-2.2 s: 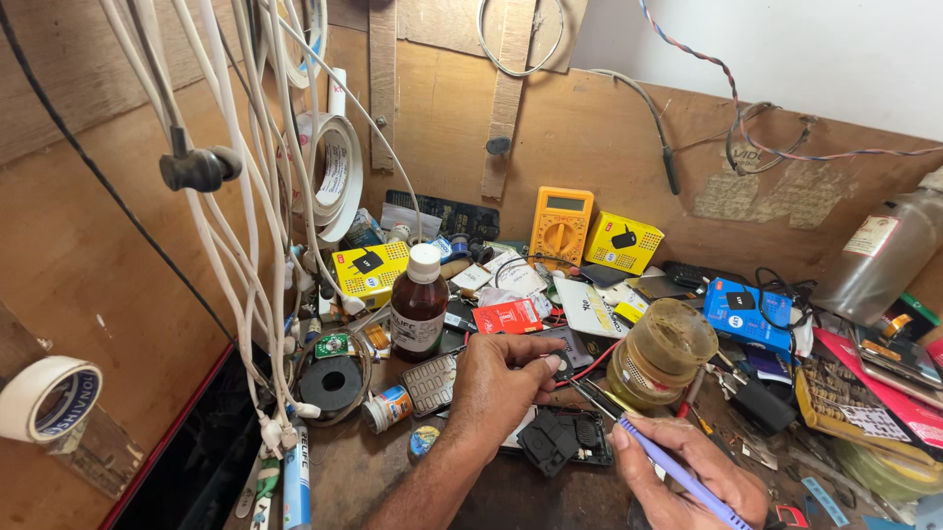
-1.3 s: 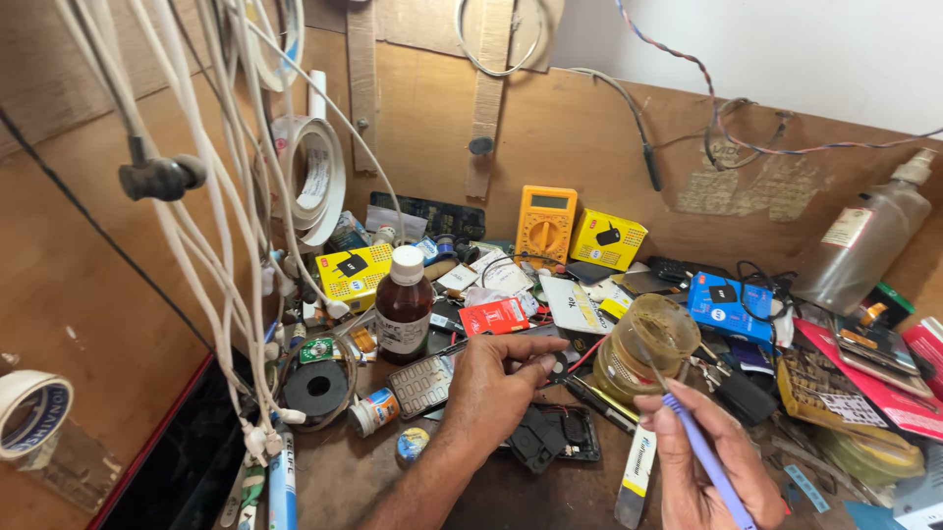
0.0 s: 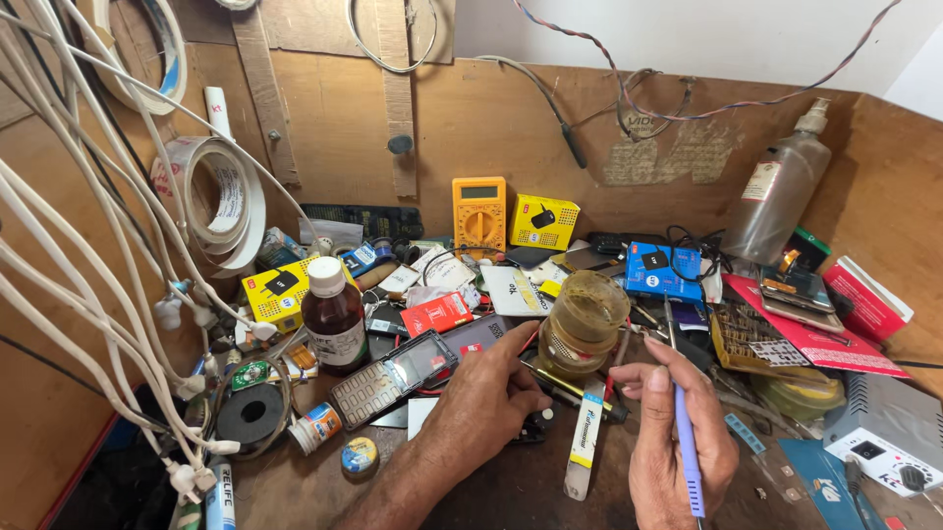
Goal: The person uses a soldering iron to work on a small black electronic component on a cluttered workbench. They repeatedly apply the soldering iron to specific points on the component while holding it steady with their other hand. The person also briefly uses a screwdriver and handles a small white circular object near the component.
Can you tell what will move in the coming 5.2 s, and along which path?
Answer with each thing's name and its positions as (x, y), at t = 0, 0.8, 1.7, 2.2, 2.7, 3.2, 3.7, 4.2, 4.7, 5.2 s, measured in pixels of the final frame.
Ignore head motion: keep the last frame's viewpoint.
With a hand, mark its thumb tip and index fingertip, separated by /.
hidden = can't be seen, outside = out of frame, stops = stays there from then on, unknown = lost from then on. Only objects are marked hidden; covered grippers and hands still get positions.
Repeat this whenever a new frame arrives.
purple soldering iron: (682, 420) (687, 429) (674, 431) (664, 432) (613, 416) (591, 408) (606, 401) (657, 399) (651, 417) (662, 418)
left hand: (541, 403)/(534, 324) (518, 372)/(518, 321) (516, 404)/(513, 336) (514, 395)/(508, 333) (524, 399)/(509, 333) (525, 402)/(515, 334) (535, 404)/(517, 339) (538, 426)/(531, 344) (540, 431)/(532, 348) (539, 432)/(533, 358)
right hand: (654, 371)/(655, 342) (663, 372)/(659, 343) (643, 374)/(644, 348) (633, 374)/(631, 348) (563, 401)/(567, 374) (553, 403)/(558, 390) (571, 394)/(579, 383) (603, 385)/(625, 375) (601, 406)/(616, 389) (609, 404)/(623, 388)

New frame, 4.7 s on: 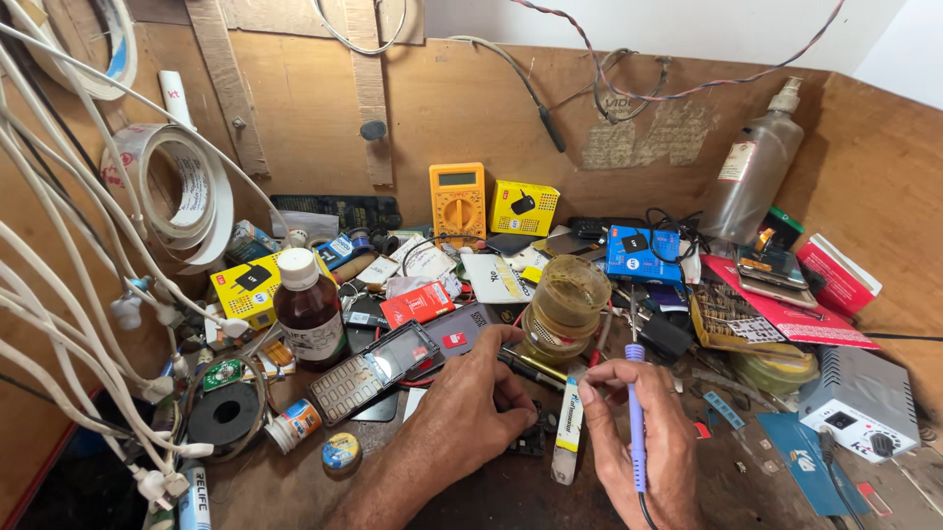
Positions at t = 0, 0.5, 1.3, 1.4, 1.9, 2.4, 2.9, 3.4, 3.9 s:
purple soldering iron: (635, 397) (646, 398) (679, 435) (651, 435) (591, 395) (610, 390) (658, 400) stops
left hand: (526, 417)/(516, 334) (524, 418)/(517, 344) (527, 415)/(519, 347) (526, 416)/(517, 347) (511, 400)/(502, 333) (509, 391)/(496, 325) (519, 389)/(512, 323) (518, 386)/(516, 318) (520, 390)/(521, 327)
right hand: (586, 389)/(601, 372) (593, 387)/(607, 370) (640, 417)/(628, 388) (609, 424)/(600, 395) (527, 455)/(564, 370) (553, 411)/(582, 371) (628, 389)/(625, 353) stops

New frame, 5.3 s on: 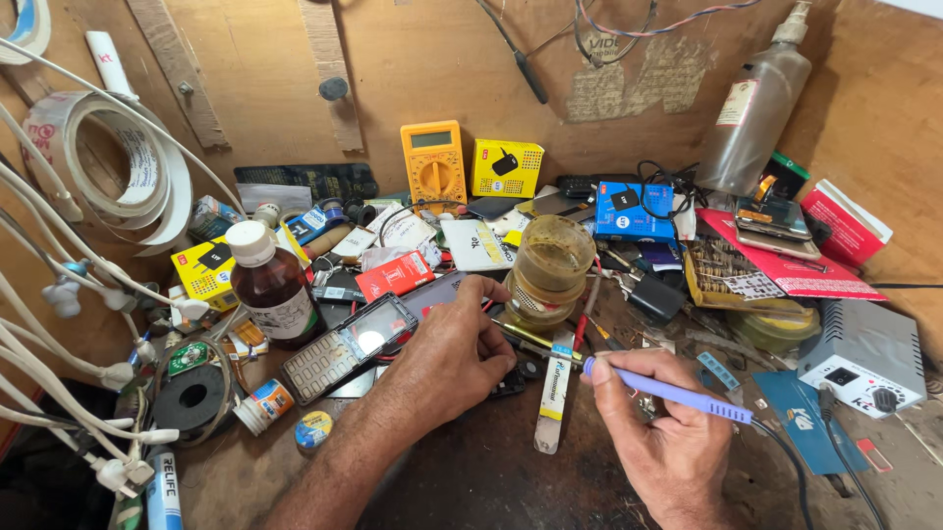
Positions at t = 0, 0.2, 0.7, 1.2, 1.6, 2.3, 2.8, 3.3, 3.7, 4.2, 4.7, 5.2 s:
purple soldering iron: (645, 384) (636, 386) (632, 388) (627, 391) (625, 391) (626, 391) (627, 392) (636, 383) (628, 385) (662, 369) (657, 369) (775, 358)
left hand: (504, 362)/(499, 300) (503, 363)/(501, 303) (502, 362)/(502, 302) (499, 360)/(502, 303) (498, 361)/(499, 305) (497, 361)/(500, 305) (495, 362)/(499, 305) (501, 356)/(492, 302) (499, 352)/(485, 303) (493, 346)/(479, 298) (502, 311)/(486, 294) (680, 344)/(652, 278)
right hand: (599, 371)/(604, 364) (590, 377)/(593, 372) (587, 379)/(591, 374) (584, 382)/(588, 374) (580, 381)/(585, 374) (581, 382)/(586, 375) (581, 382)/(586, 375) (597, 372)/(601, 353) (591, 364)/(579, 334) (629, 347)/(630, 311) (625, 345)/(626, 311) (753, 331)/(762, 284)

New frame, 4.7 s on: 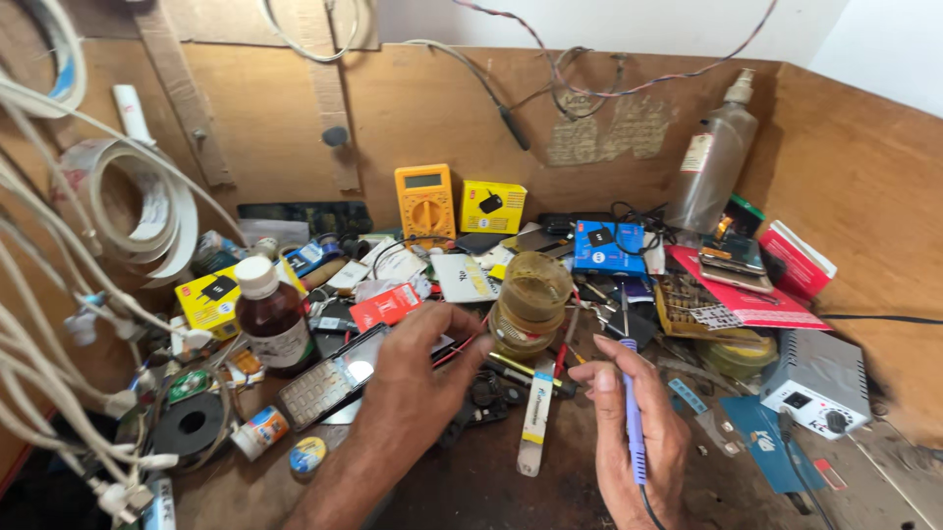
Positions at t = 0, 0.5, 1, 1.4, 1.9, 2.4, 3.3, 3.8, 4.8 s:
purple soldering iron: (632, 395) (736, 383) outside outside hidden hidden hidden hidden hidden
left hand: (490, 340)/(475, 325) (647, 371)/(620, 311) (800, 470)/(790, 354) (780, 497)/(773, 337) (859, 430)/(829, 414) (836, 370)/(804, 299) (480, 435)/(475, 370) (486, 385)/(488, 353) (475, 376)/(470, 373)
right hand: (602, 372)/(603, 340) (715, 358)/(722, 316) outside (940, 466)/outside (790, 370)/(777, 355) (833, 320)/(808, 277) (569, 348)/(579, 333) (539, 397)/(546, 380) (521, 410)/(532, 380)

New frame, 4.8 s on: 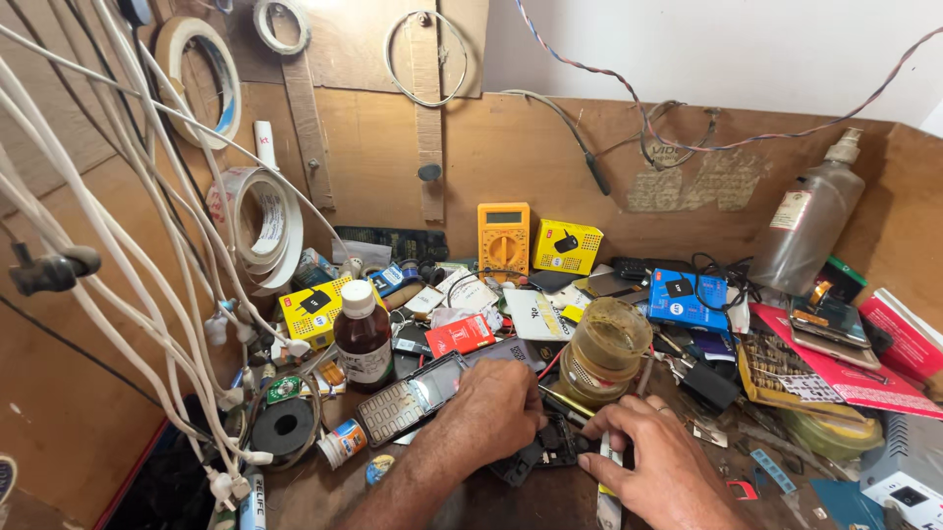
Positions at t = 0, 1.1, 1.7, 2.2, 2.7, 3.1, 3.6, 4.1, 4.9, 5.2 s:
small round white component: (582, 440) (552, 447) stops
left hand: (535, 421)/(529, 418) (528, 392)/(531, 386) (517, 394)/(529, 390) (498, 406)/(496, 400) (510, 428)/(513, 418) (528, 425)/(534, 412) (526, 439)/(524, 431) (526, 448)/(526, 436) (510, 398)/(524, 379) (507, 391)/(526, 370)
right hand: (580, 464)/(593, 434) (557, 471)/(562, 431) (561, 473)/(565, 433) (559, 468)/(564, 432) (567, 459)/(567, 429) (565, 455)/(565, 428) (563, 453)/(564, 427) (563, 453)/(564, 426) (568, 436)/(570, 421) (564, 449)/(564, 422)

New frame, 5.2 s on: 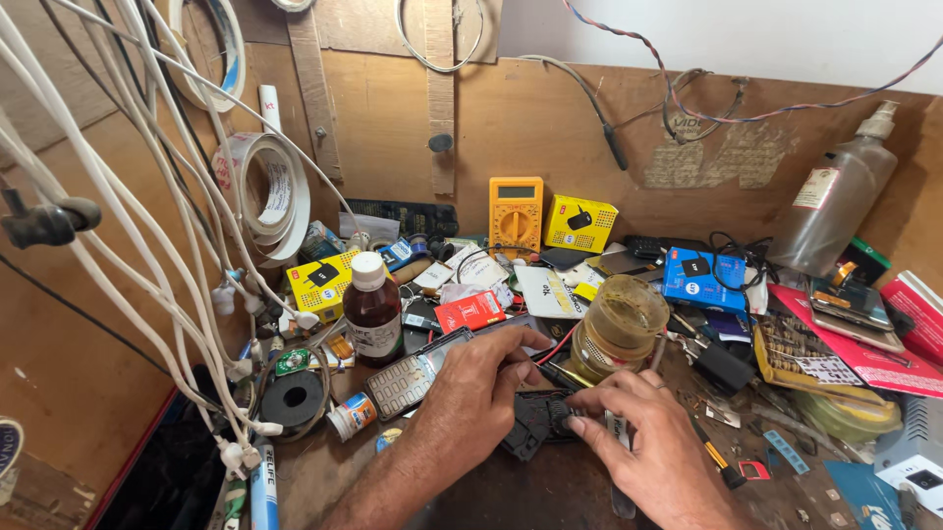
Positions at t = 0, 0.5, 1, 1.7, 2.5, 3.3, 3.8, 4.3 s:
left hand: (521, 367)/(541, 346) (541, 391)/(556, 359) (544, 406)/(546, 366) (547, 411)/(525, 332) (541, 420)/(527, 350) (537, 415)/(528, 353) stops
right hand: (577, 427)/(578, 400) (576, 416)/(579, 405) (566, 398)/(580, 400) (565, 405)/(574, 404) (567, 435)/(574, 401) (566, 437)/(570, 401) (597, 414)/(600, 382) unknown

